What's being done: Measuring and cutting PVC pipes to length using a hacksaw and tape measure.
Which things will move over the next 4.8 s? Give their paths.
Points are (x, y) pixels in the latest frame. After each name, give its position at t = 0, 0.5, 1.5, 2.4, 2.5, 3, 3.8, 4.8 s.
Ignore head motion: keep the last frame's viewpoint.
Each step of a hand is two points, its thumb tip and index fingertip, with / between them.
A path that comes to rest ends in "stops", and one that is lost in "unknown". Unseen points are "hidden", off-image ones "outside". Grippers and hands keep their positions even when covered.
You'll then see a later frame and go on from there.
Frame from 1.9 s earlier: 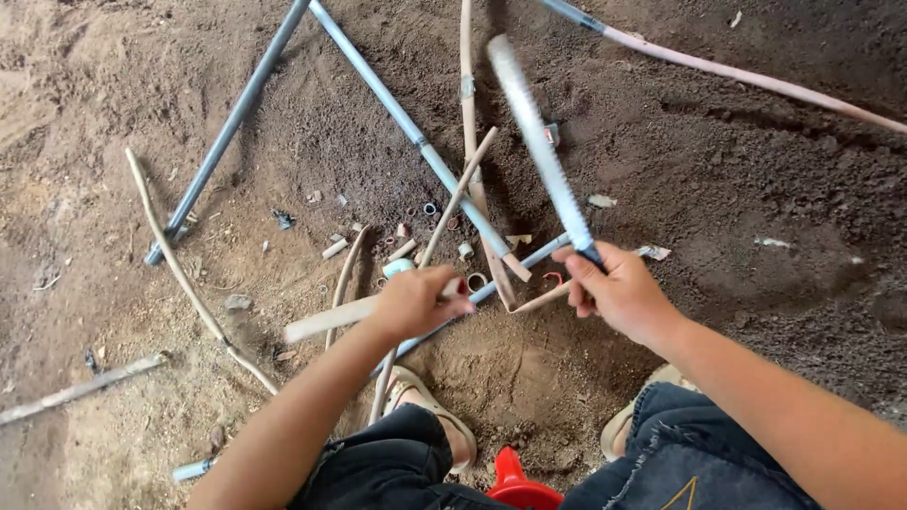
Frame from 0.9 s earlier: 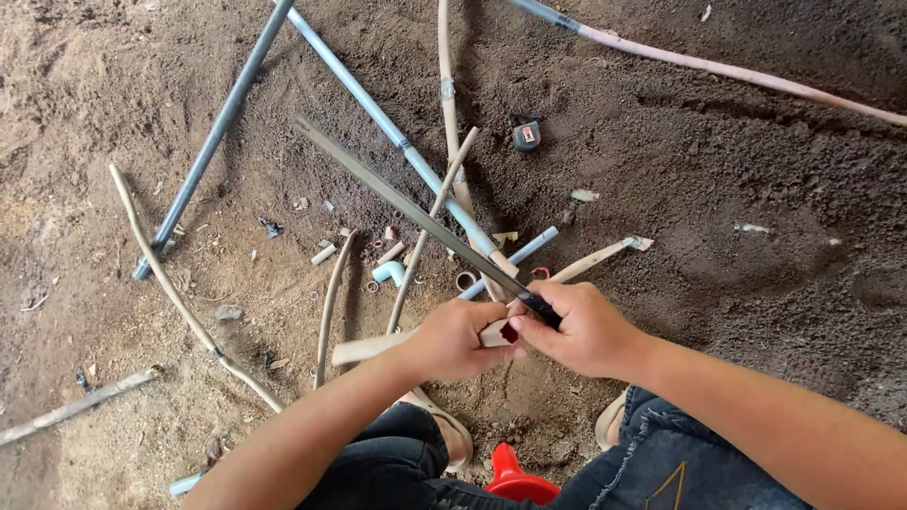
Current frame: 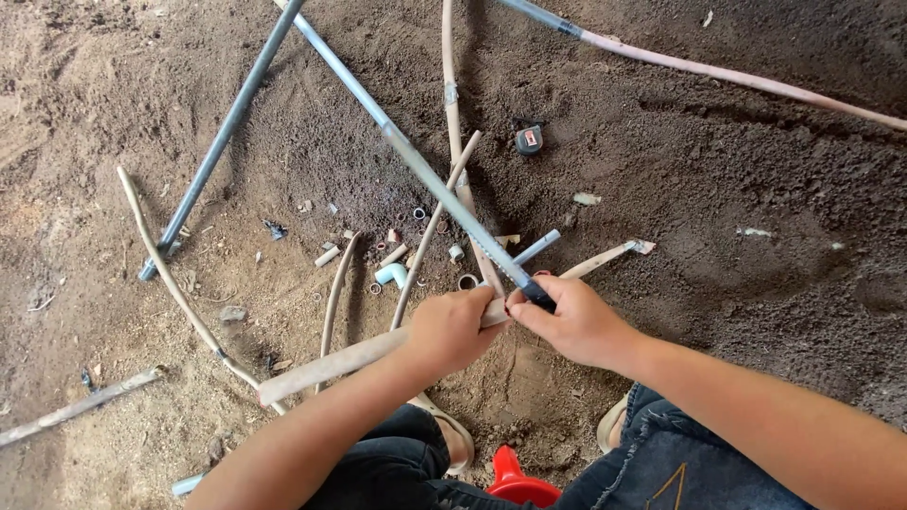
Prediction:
hacksaw blade with black taped handle: (465, 217) (460, 217) (523, 171) (505, 165) (488, 176) (422, 216) (408, 223) (394, 167)
short beige pipe with red interior: (383, 347) (380, 355) (467, 300) (457, 296) (456, 294) (436, 312) (425, 306) (441, 306)
left hand: (496, 329)/(487, 308) (491, 325)/(484, 311) (497, 311)/(494, 291) (488, 295)/(484, 277) (487, 297)/(482, 278) (494, 290)/(487, 303) (464, 273)/(462, 281) (494, 290)/(482, 303)
right hand: (514, 313)/(512, 322) (508, 315)/(510, 324) (547, 255)/(528, 257) (540, 271)/(515, 262) (538, 276)/(505, 270) (503, 315)/(498, 342) (528, 318)/(509, 317) (510, 308)/(493, 302)

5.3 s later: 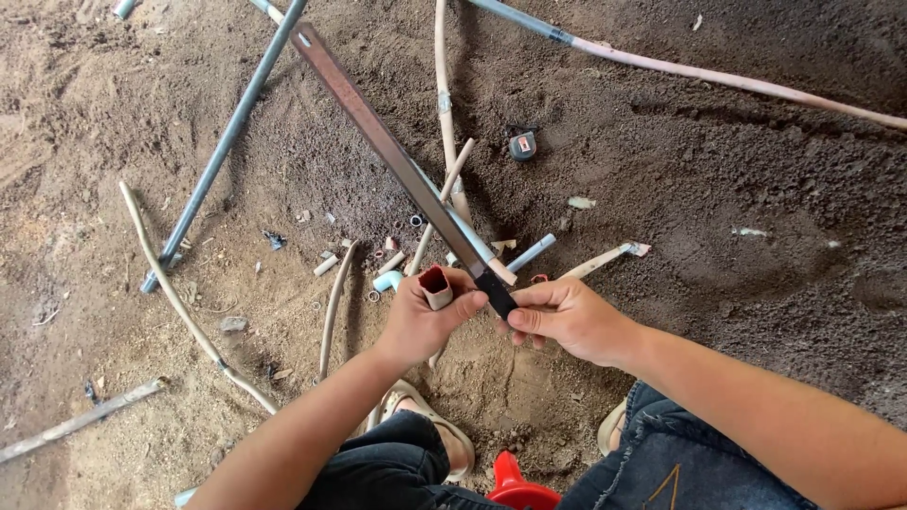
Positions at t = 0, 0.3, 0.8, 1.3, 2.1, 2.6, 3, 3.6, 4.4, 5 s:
hacksaw blade with black taped handle: (405, 170) (405, 172) (410, 173) (406, 166) (414, 201) (409, 207) (412, 201) (421, 212) (416, 224) (554, 104)
short beige pipe with red interior: (435, 310) (438, 312) (435, 306) (436, 308) (441, 310) (434, 305) (431, 293) (395, 266) (376, 265) (425, 189)
left hand: (485, 295)/(477, 293) (494, 307)/(466, 320) (472, 287)/(468, 288) (482, 291)/(477, 293) (504, 293)/(492, 292) (489, 286)/(477, 287) (471, 263)/(466, 267) (399, 217)/(401, 222) (355, 197)/(355, 197) (377, 111)/(385, 147)
right hand: (509, 317)/(493, 308) (510, 318)/(494, 312) (509, 321)/(493, 319) (504, 316)/(491, 310) (510, 306)/(500, 329) (514, 305)/(498, 320) (516, 301)/(501, 315) (513, 301)/(502, 319) (516, 295)/(511, 322) (566, 218)/(544, 233)

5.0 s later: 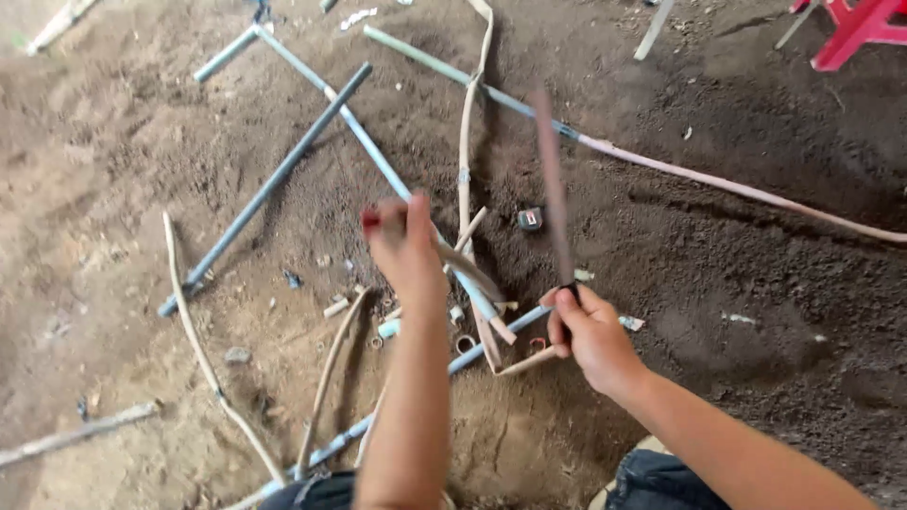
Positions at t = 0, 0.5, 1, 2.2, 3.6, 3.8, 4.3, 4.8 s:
hacksaw blade with black taped handle: (556, 198) (606, 203) (594, 204) (477, 279) (493, 275) (489, 277) (443, 230) (437, 175)
short beige pipe with red interior: (446, 255) (468, 330) (263, 331) (346, 400) (327, 355) stops
light blue PVC elbow fitting: (399, 334) (399, 334) (399, 334) (399, 334) (405, 339) (405, 343) (399, 258) (446, 252)
left hand: (419, 190)/(420, 216) (403, 294)/(413, 309) (421, 259)/(397, 290) (355, 375)/(351, 346) (408, 362)/(408, 340) (414, 346)/(400, 345) (384, 265)/(412, 240) (412, 212)/(449, 225)
right hand: (563, 290)/(544, 301) (610, 300)/(591, 313) (610, 309)/(592, 320) (531, 330)/(527, 345) (529, 323)/(522, 338) (526, 325)/(519, 341) (485, 306)/(478, 315) (494, 287)/(494, 294)

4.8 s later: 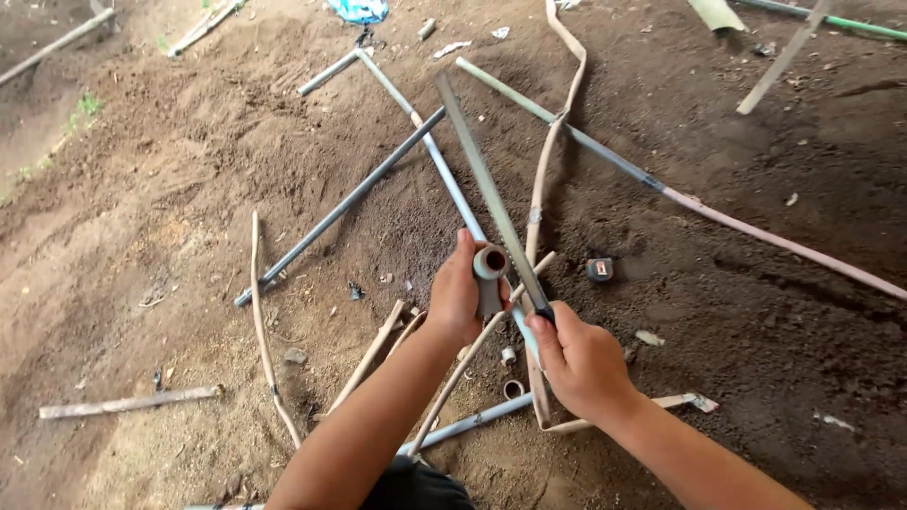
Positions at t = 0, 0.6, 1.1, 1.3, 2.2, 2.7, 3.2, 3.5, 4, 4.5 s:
hacksaw blade with black taped handle: (493, 198) (470, 219) (469, 226) (468, 223) (459, 247) (470, 195) (454, 244) (458, 235) (461, 205) (453, 233)
light blue PVC elbow fitting: (489, 278) (491, 290) (491, 295) (490, 295) (455, 272) (503, 300) (444, 274) (476, 291) (493, 297) (471, 286)
left hand: (463, 231)/(499, 250) (453, 244)/(487, 259) (452, 251)/(487, 263) (451, 252)/(488, 263) (408, 237)/(451, 241) (465, 255)/(511, 274) (398, 233)/(441, 240) (429, 248)/(478, 257) (447, 254)/(497, 266) (432, 243)/(482, 259)
right hand: (534, 323)/(533, 330) (532, 343)/(534, 344) (531, 342)/(530, 340) (531, 340)/(534, 341) (525, 350)/(530, 348) (530, 324)/(535, 331) (536, 362)/(532, 358) (531, 357)/(530, 355) (531, 338)/(531, 338) (517, 339)/(520, 317)

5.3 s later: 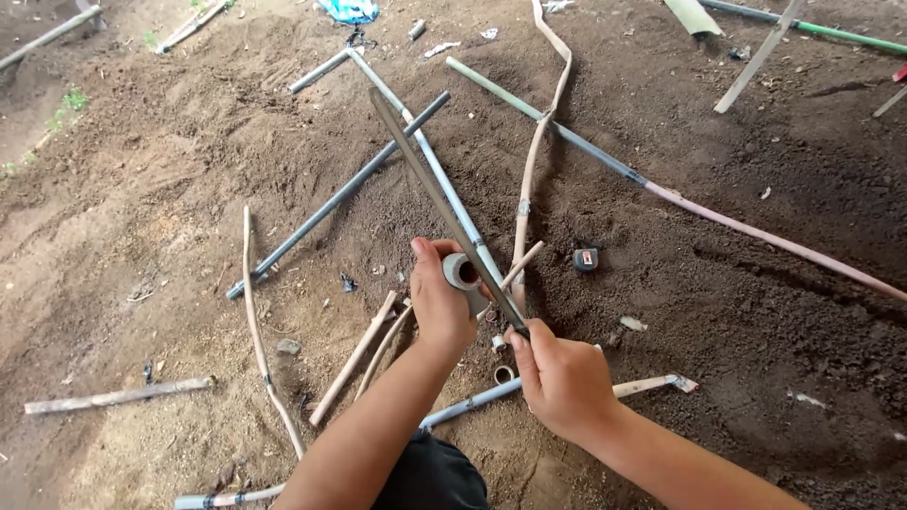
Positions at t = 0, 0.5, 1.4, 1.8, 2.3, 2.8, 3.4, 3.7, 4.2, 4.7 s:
hacksaw blade with black taped handle: (448, 215) (450, 189) (462, 208) (459, 200) (450, 226) (465, 171) (504, 178) (501, 182) (500, 186) (520, 196)
light blue PVC elbow fitting: (463, 280) (485, 291) (481, 284) (478, 276) (462, 274) (457, 285) (494, 315) (494, 316) (493, 320) (502, 327)
left hand: (415, 244)/(462, 249) (447, 250)/(488, 267) (442, 242)/(494, 263) (433, 231)/(483, 255) (415, 240)/(465, 254) (412, 240)/(464, 260) (449, 262)/(499, 290) (450, 264)/(501, 293) (450, 268)/(500, 296) (466, 275)/(509, 309)
right hand: (516, 337)/(513, 335) (509, 317)/(513, 319) (514, 313)/(518, 319) (504, 301)/(504, 310) (486, 301)/(496, 308) (520, 323)/(510, 316) (509, 326)/(511, 310) (520, 322)/(511, 311) (512, 324)/(507, 315) (525, 320)/(522, 313)

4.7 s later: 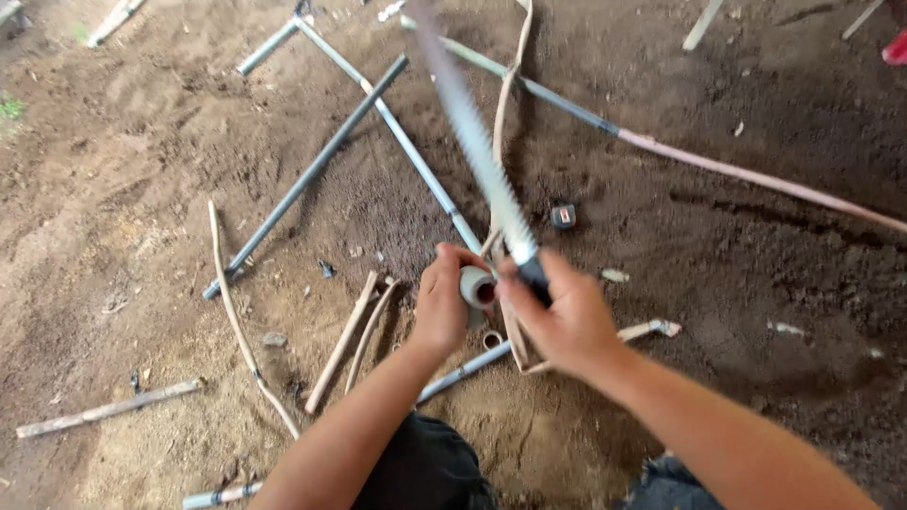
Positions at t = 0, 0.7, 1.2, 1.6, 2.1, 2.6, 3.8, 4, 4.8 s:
hacksaw blade with black taped handle: (479, 149) (628, 164) (621, 144) (623, 143) (624, 149) (620, 152) (592, 187) stops
light blue PVC elbow fitting: (478, 290) (466, 352) (483, 344) stops
long thin beige pipe: (489, 242) (489, 242) (489, 242) (489, 242) (489, 242) (489, 242) (430, 345) (422, 369) (381, 295)
left hand: (437, 240)/(487, 269) (468, 347)/(457, 325) (591, 330)/(600, 349) (544, 316)/(557, 321) (525, 320)/(536, 322) (508, 315)/(519, 317) (448, 368)/(440, 344) (440, 393)/(433, 384) (444, 325)/(444, 313)
right hand: (500, 282)/(497, 274) (605, 245)/(602, 246) (615, 251)/(607, 253) (619, 252)/(609, 253) (619, 253)/(610, 254) (618, 256)/(610, 257) (598, 274)/(594, 279) (597, 279)/(593, 285) (604, 281)/(603, 285)

